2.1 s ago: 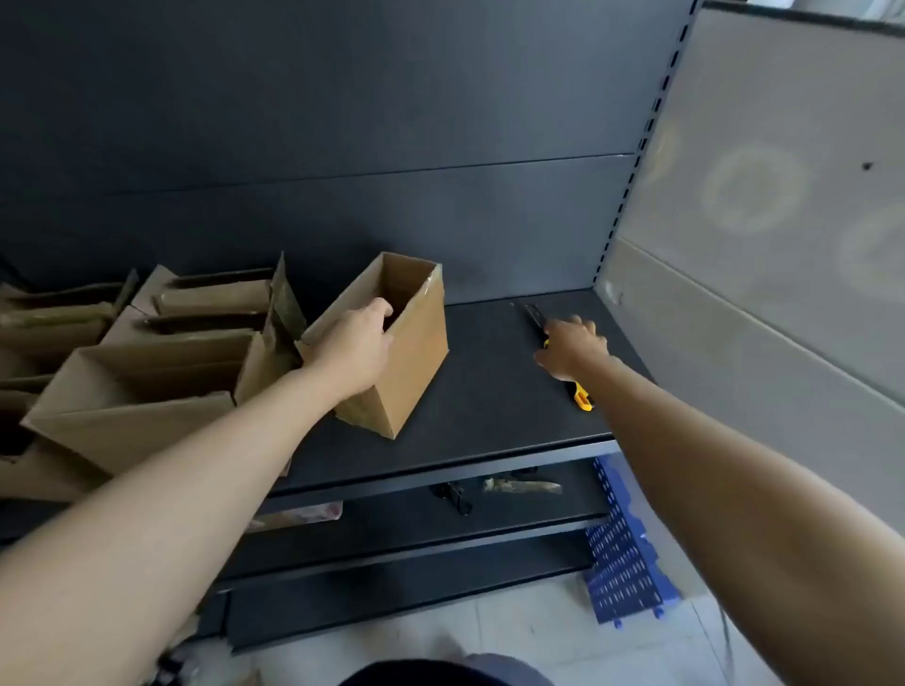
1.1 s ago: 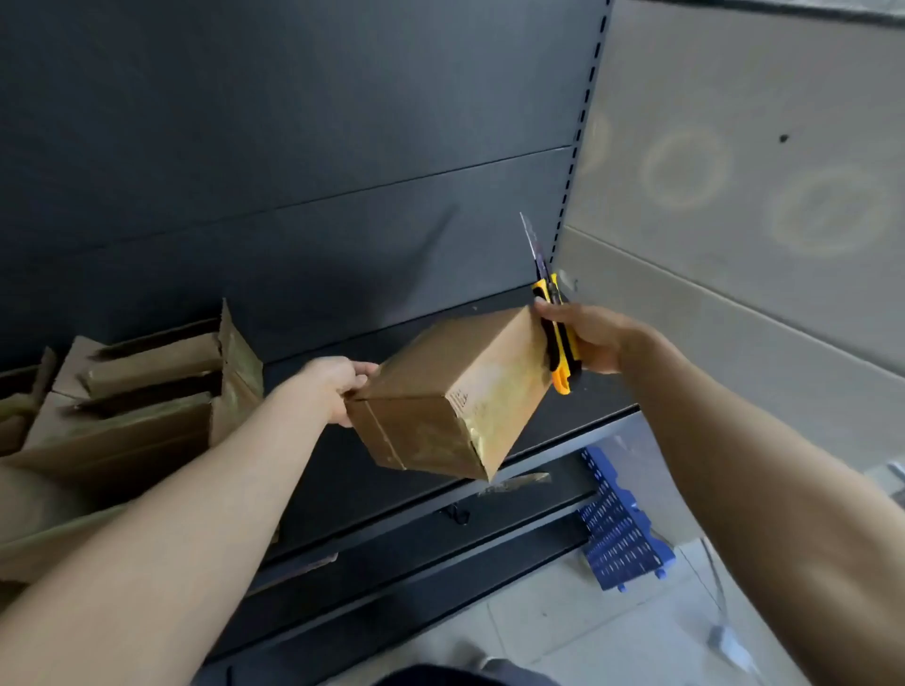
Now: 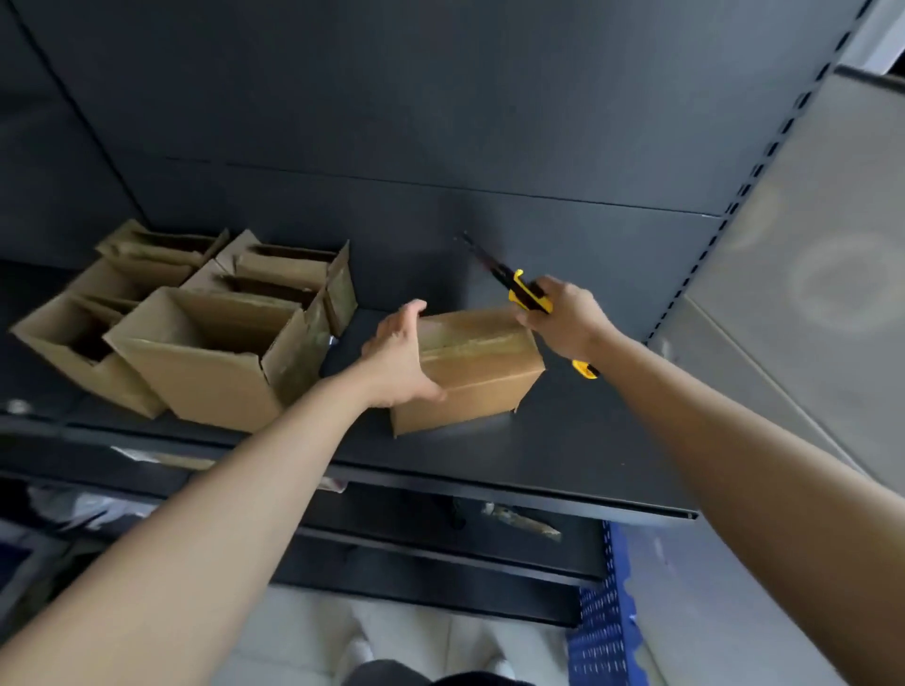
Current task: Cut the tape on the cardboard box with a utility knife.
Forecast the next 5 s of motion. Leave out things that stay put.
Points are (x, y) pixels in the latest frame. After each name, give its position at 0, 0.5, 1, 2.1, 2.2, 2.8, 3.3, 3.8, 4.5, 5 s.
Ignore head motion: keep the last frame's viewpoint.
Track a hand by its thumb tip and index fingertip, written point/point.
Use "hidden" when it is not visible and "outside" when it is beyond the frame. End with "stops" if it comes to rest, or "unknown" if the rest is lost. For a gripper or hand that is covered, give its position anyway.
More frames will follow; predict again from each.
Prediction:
small taped cardboard box: (467, 371) (464, 378) (460, 377) (466, 375) (466, 374) (468, 382) (467, 388) (466, 383) (462, 395) (471, 397)
yellow and black utility knife: (540, 304) (539, 318) (548, 300) (615, 294) (655, 301) (569, 351) (561, 372) (645, 294) (540, 291) (618, 286)
left hand: (449, 396)/(427, 302) (442, 398)/(424, 301) (436, 394)/(429, 299) (431, 393)/(440, 311) (431, 393)/(443, 315) (428, 321)/(407, 295) (519, 371)/(440, 323) (448, 387)/(460, 322) (421, 398)/(415, 346) (428, 403)/(434, 350)
right hand: (516, 307)/(526, 302) (506, 320)/(527, 329) (497, 302)/(516, 311) (572, 307)/(579, 316) (607, 307)/(619, 318) (537, 313)/(539, 325) (527, 333)/(523, 351) (570, 283)/(583, 292) (476, 319)/(476, 321) (567, 314)/(565, 326)

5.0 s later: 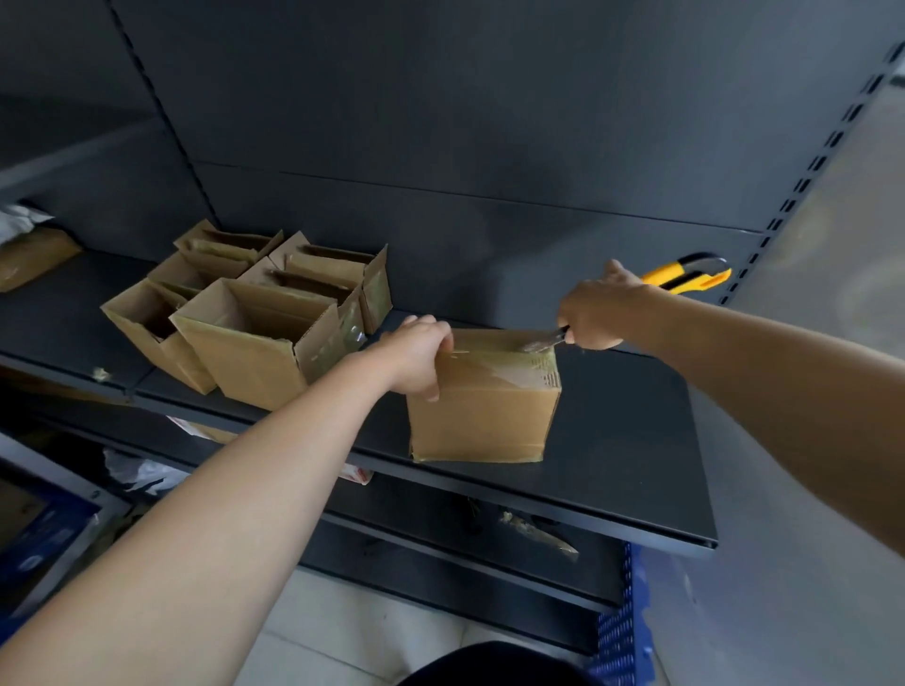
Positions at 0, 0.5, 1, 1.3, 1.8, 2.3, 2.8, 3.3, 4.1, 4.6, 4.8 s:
small taped cardboard box: (482, 396) (485, 396) (489, 405) (491, 402) (496, 405) (498, 397) (498, 397) (495, 400) (495, 398) (499, 404) (501, 403)
yellow and black utility knife: (636, 297) (632, 329) (600, 381) (627, 386) (635, 380) (641, 389) (659, 393) (648, 403) (634, 414) (700, 413) (675, 406)
left hand: (440, 398)/(451, 349) (426, 384)/(468, 337) (515, 403)/(505, 361) (513, 408)/(517, 362) (527, 394)/(521, 377) (529, 384)/(525, 369) (511, 343)/(526, 358) (506, 346)/(533, 341) (534, 385)/(524, 361) (551, 398)/(526, 366) (549, 420)/(542, 378)
right hand: (583, 322)/(581, 334) (600, 320)/(608, 334) (549, 337)/(551, 342) (575, 321)/(584, 365) (581, 367)/(621, 386) (582, 382)/(628, 401) (604, 369)/(630, 394) (602, 390)/(648, 414) (588, 387)/(617, 414) (665, 384)/(688, 416) (606, 354)/(628, 378)

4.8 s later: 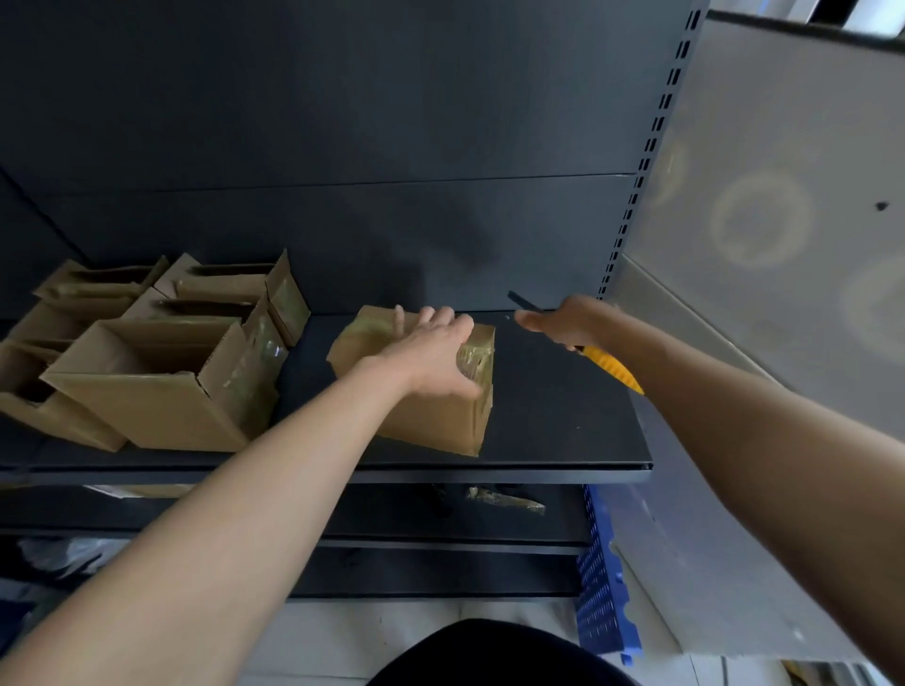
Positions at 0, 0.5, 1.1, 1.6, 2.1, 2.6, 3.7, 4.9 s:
small taped cardboard box: (427, 385) (436, 366) (417, 351) (422, 346) (421, 344) (424, 347) (434, 349) (429, 365)
yellow and black utility knife: (588, 349) (539, 333) (545, 344) (560, 336) (537, 322) (549, 308) (561, 316) (582, 315)
left hand: (476, 390)/(462, 352) (413, 332)/(421, 339) (446, 335)/(408, 308) (423, 347)/(410, 337) (459, 327)/(430, 316) (469, 349)/(436, 319) (452, 334)/(435, 322) (405, 309)/(417, 307)
right hand: (518, 315)/(544, 333) (463, 303)/(489, 285) (468, 300)/(507, 317) (492, 286)/(508, 318) (480, 275)/(482, 280) (506, 297)/(518, 310) (508, 331)/(525, 339) (510, 305)/(521, 306)

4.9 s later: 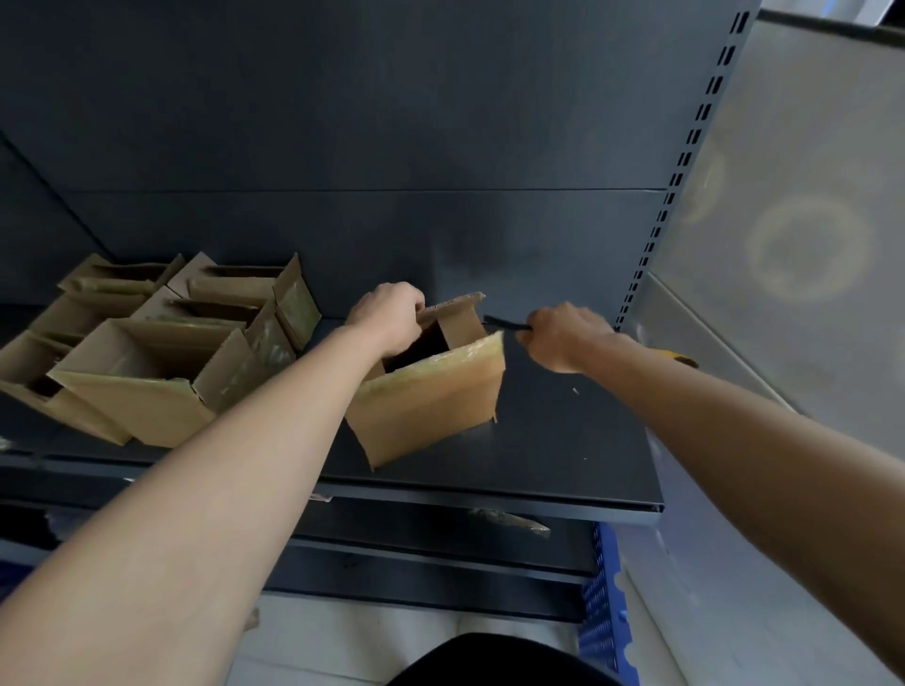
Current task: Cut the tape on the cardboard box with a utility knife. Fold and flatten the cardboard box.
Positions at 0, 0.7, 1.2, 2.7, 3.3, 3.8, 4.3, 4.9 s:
small taped cardboard box: (427, 385) (426, 375) (397, 357) (343, 353) (481, 330) (642, 354) (685, 354) (609, 410)
yellow and black utility knife: (594, 342) (527, 378) (525, 396) (547, 405) (547, 405) (547, 405) (540, 403) (475, 392)
left hand: (405, 326)/(419, 323) (396, 354)/(321, 310) (351, 346)/(289, 306) (302, 299)/(316, 262) (399, 342)/(376, 305) (552, 397)/(549, 399) (547, 429)/(547, 393) (467, 416)/(484, 379)
right hand: (517, 326)/(530, 327) (516, 382)/(532, 372) (493, 358)/(507, 370) (443, 286)/(463, 317) (580, 324)/(588, 318) (719, 350)/(721, 339) (780, 317)/(773, 317) (711, 428)/(709, 434)

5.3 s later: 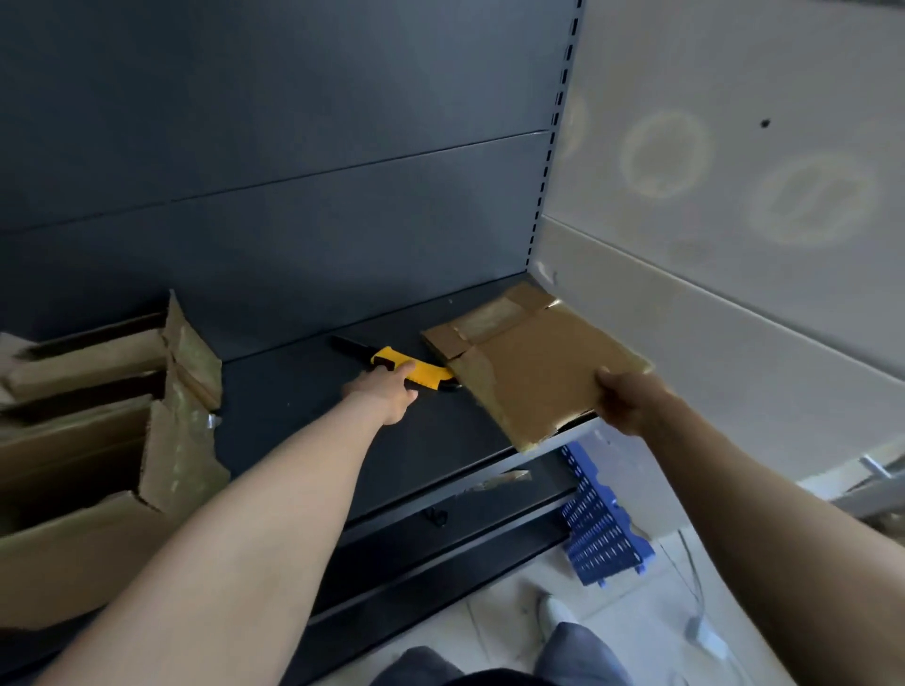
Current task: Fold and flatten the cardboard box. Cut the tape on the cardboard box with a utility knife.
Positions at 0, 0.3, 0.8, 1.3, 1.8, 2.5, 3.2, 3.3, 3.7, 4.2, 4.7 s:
small taped cardboard box: (537, 365) (524, 347) (544, 347) stops
yellow and black utility knife: (406, 366) (383, 368) (383, 368) (383, 368) (383, 368) (407, 376) (387, 284) (377, 290) (355, 293) (333, 284) (486, 190)
small taped cardboard box: (99, 502) (99, 502) (42, 520) (158, 457) (331, 411) (320, 412) (313, 413) stops
left hand: (410, 388)/(407, 360) (363, 402)/(355, 381) (215, 392)/(174, 345) (35, 397)/outside (188, 448)/(201, 450) (285, 354)/(243, 373) (287, 385)/(200, 359) (279, 392)/(198, 359) (276, 391)/(203, 360) (279, 388)/(215, 360) (270, 386)/(218, 356)
right hand: (590, 372)/(597, 380) (579, 365)/(590, 367) (387, 345)/(371, 341) (295, 354)/(317, 383) (357, 322)/(362, 344) (385, 376)/(394, 348) (357, 276)/(350, 287) (352, 285)/(341, 302) (348, 285)/(344, 307) (327, 274)/(337, 280) (451, 222)/(471, 209)

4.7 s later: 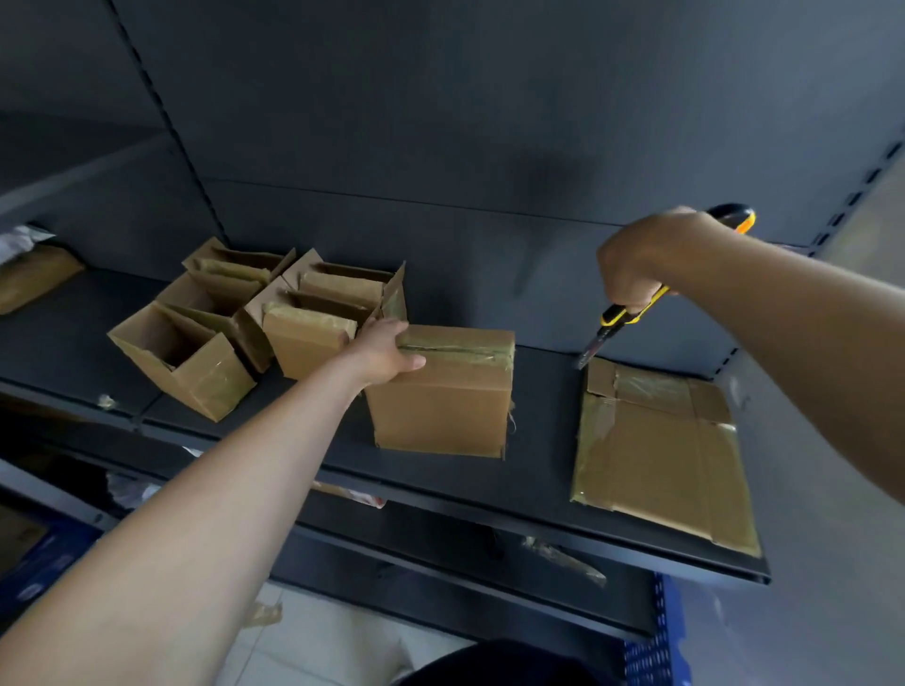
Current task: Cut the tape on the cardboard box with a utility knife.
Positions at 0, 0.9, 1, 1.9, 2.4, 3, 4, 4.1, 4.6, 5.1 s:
yellow and black utility knife: (662, 283) (556, 366) (549, 371) (547, 303) (523, 298) (619, 320) (653, 351) (656, 349) (644, 354) (686, 371)
small taped cardboard box: (443, 390) (474, 402) (458, 402) (462, 391) (461, 391) (458, 387) (470, 393) stops
left hand: (421, 356)/(403, 318) (485, 360)/(411, 322) (515, 368)/(428, 327) (441, 392)/(436, 326) (436, 393)/(425, 331) (449, 380)/(444, 335) (505, 365)/(487, 362) (500, 363)/(485, 363) (494, 368)/(489, 368) (505, 346)/(484, 359)
right hand: (620, 297)/(641, 294) (514, 354)/(521, 364) (510, 359)/(513, 377) (505, 318)/(498, 317) (486, 325)/(484, 324) (597, 314)/(599, 322) (568, 349)/(599, 371) (565, 351)/(599, 370) (547, 370)/(584, 378) (579, 377)/(617, 395)

